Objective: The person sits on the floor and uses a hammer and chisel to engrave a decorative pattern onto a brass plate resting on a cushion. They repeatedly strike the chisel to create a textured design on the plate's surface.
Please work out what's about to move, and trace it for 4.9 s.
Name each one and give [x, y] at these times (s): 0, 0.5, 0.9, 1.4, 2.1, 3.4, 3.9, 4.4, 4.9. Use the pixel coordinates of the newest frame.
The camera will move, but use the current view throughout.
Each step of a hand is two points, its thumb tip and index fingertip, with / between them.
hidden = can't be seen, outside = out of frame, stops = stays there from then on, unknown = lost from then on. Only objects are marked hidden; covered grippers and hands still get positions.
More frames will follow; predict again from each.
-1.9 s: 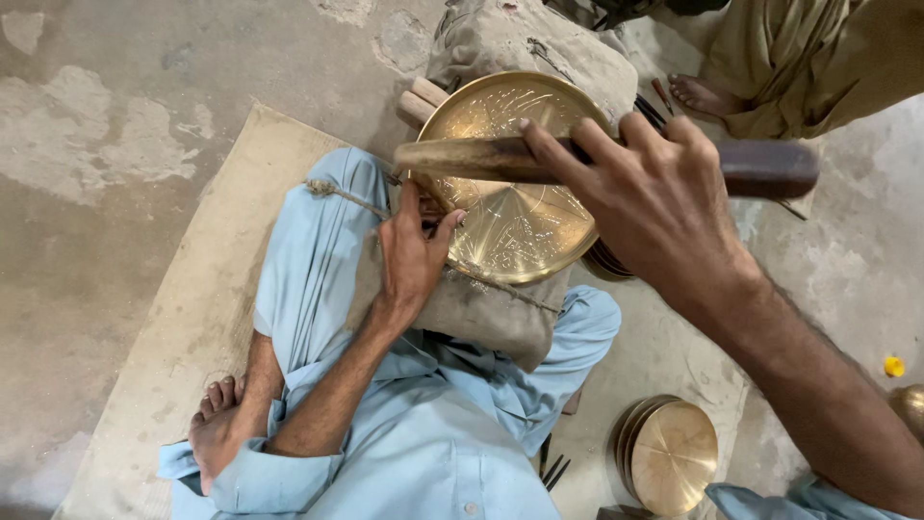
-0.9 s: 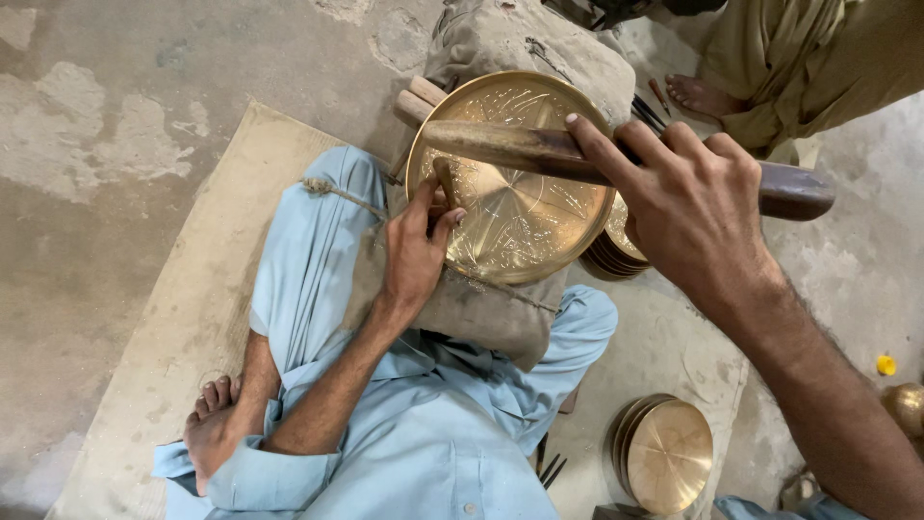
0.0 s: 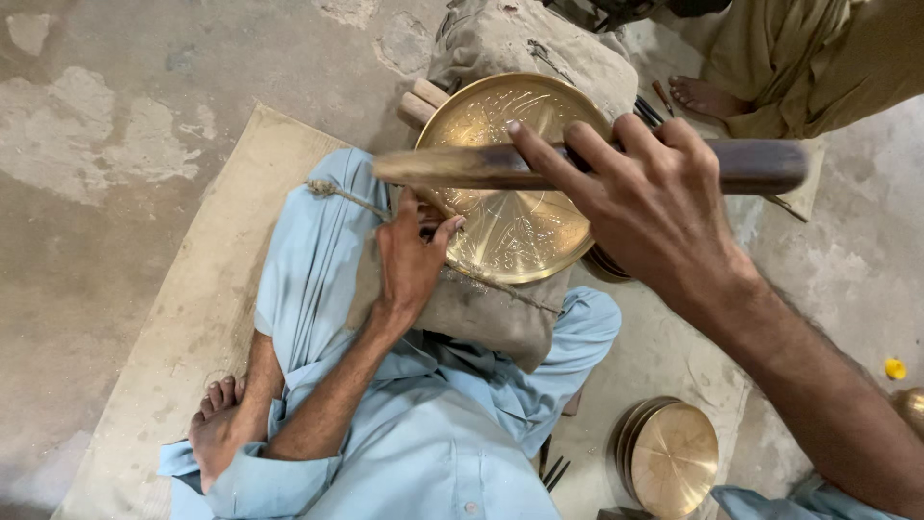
long wooden mallet stick: [592, 168] [595, 182] [597, 162] [613, 215] [627, 212] [634, 188] [662, 234] [604, 215] [630, 170]
small metal chisel: [435, 202] [437, 206] [487, 172] [519, 180] [516, 190] [510, 184] [519, 202] [494, 173] [502, 177]
left hand: [458, 216]/[435, 193] [449, 209]/[437, 194] [483, 201]/[490, 155] [492, 208]/[518, 167] [492, 215]/[516, 177] [490, 211]/[514, 169] [487, 220]/[524, 189] [482, 200]/[499, 161] [484, 206]/[505, 167]
right hand: [584, 179]/[533, 130] [591, 202]/[543, 147] [636, 238]/[647, 160] [638, 270]/[651, 208] [625, 266]/[649, 213] [635, 256]/[663, 194] [619, 278]/[658, 231] [623, 268]/[639, 207] [642, 241]/[653, 179]

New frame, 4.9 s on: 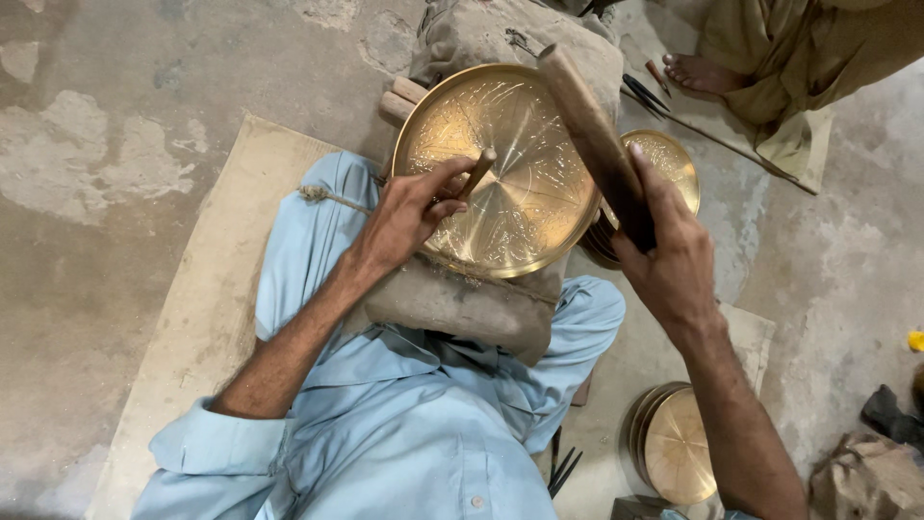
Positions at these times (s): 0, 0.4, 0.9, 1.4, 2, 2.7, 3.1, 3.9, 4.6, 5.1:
long wooden mallet stick: [605, 156] [606, 192] [595, 175] [596, 181] [605, 166] [595, 218] [594, 140] [592, 171] [600, 188] [592, 160]
small metal chisel: [476, 173] [480, 181] [460, 174] [461, 171] [476, 178] [469, 178] [457, 172] [470, 176] [457, 177] [464, 179]
left hand: [461, 204]/[478, 163] [461, 210]/[481, 169] [459, 206]/[463, 160] [458, 203]/[461, 158] [458, 205]/[475, 164] [460, 208]/[477, 169] [460, 206]/[458, 164] [456, 210]/[467, 164] [459, 210]/[456, 168] [461, 207]/[466, 170]
right hand: [625, 227]/[627, 163] [622, 237]/[625, 172] [619, 219]/[608, 154] [624, 225]/[618, 153] [618, 227]/[628, 162] [617, 253]/[607, 194] [632, 220]/[630, 144] [614, 218]/[603, 150] [625, 221]/[603, 153] [617, 224]/[612, 149]

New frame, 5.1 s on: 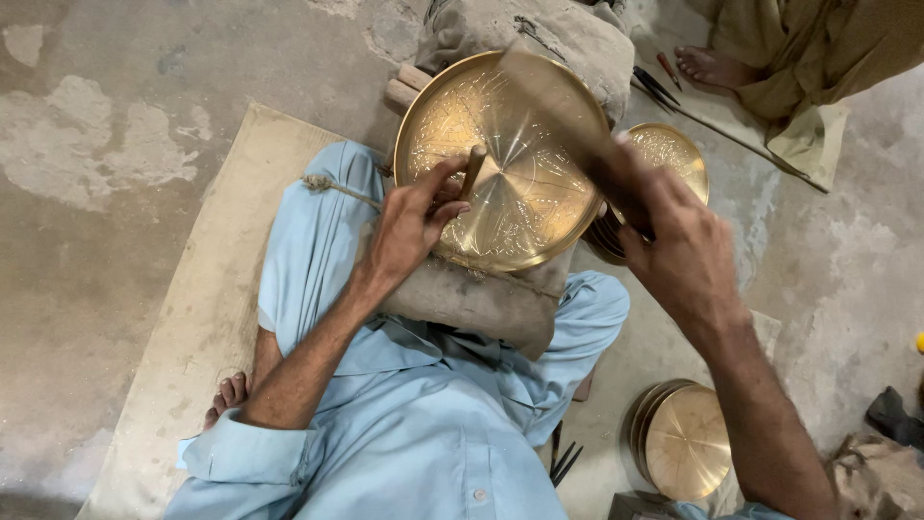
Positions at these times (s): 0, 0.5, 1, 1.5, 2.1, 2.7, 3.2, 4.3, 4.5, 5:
long wooden mallet stick: [602, 156] [604, 227] [636, 247] [616, 257] [673, 270] [593, 259] [589, 268] [694, 251] [628, 238] [601, 230]
small metal chisel: [471, 173] [486, 182] [519, 202] [532, 214] [532, 223] [528, 223] [518, 210] stops
left hand: [467, 202]/[473, 164] [472, 208]/[491, 163] [493, 220]/[526, 189] [497, 224]/[536, 203] [495, 224]/[538, 213] [490, 225]/[535, 210] [492, 221]/[531, 203] stops
right hand: [626, 221]/[624, 145] [622, 260]/[624, 197] [596, 313]/[635, 273] [588, 314]/[621, 283] [600, 303]/[633, 282] [586, 312]/[613, 284] [584, 321]/[607, 287] [594, 296]/[624, 276] [589, 300]/[615, 275] [581, 302]/[603, 278]

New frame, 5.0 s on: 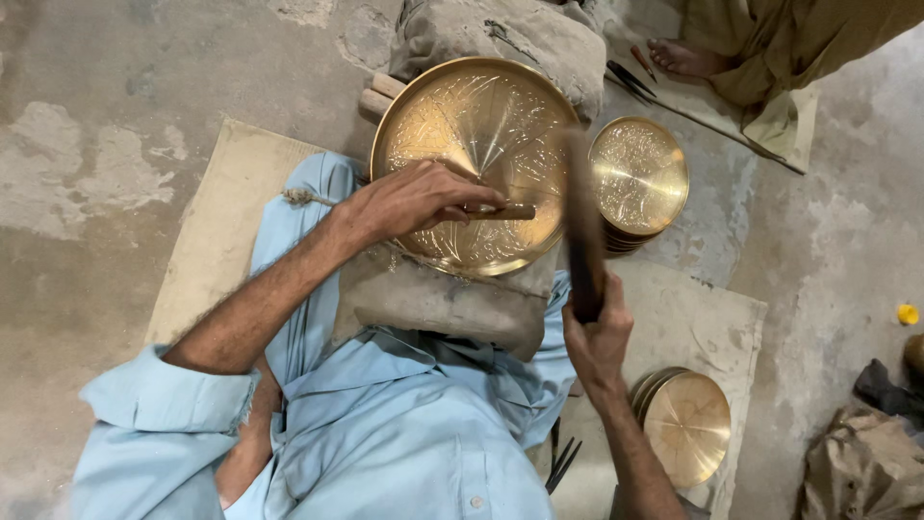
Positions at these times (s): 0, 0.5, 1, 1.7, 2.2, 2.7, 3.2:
long wooden mallet stick: [583, 228] [564, 227] [601, 164] [523, 121] [565, 128] [592, 146] [593, 143]
small metal chisel: [502, 212] [488, 200] [426, 156] [417, 161] [428, 162] [446, 162] [444, 161]
left hand: [469, 221]/[507, 202] [463, 208]/[491, 189] [438, 183]/[421, 145] [437, 186]/[417, 156] [443, 186]/[426, 150] [449, 194]/[443, 153] [449, 195]/[436, 154]
right hand: [568, 300]/[588, 276] [567, 305]/[586, 273] [594, 248]/[626, 190] [580, 150]/[551, 89] [594, 138]/[554, 85] [613, 161]/[581, 104] [613, 155]/[579, 100]

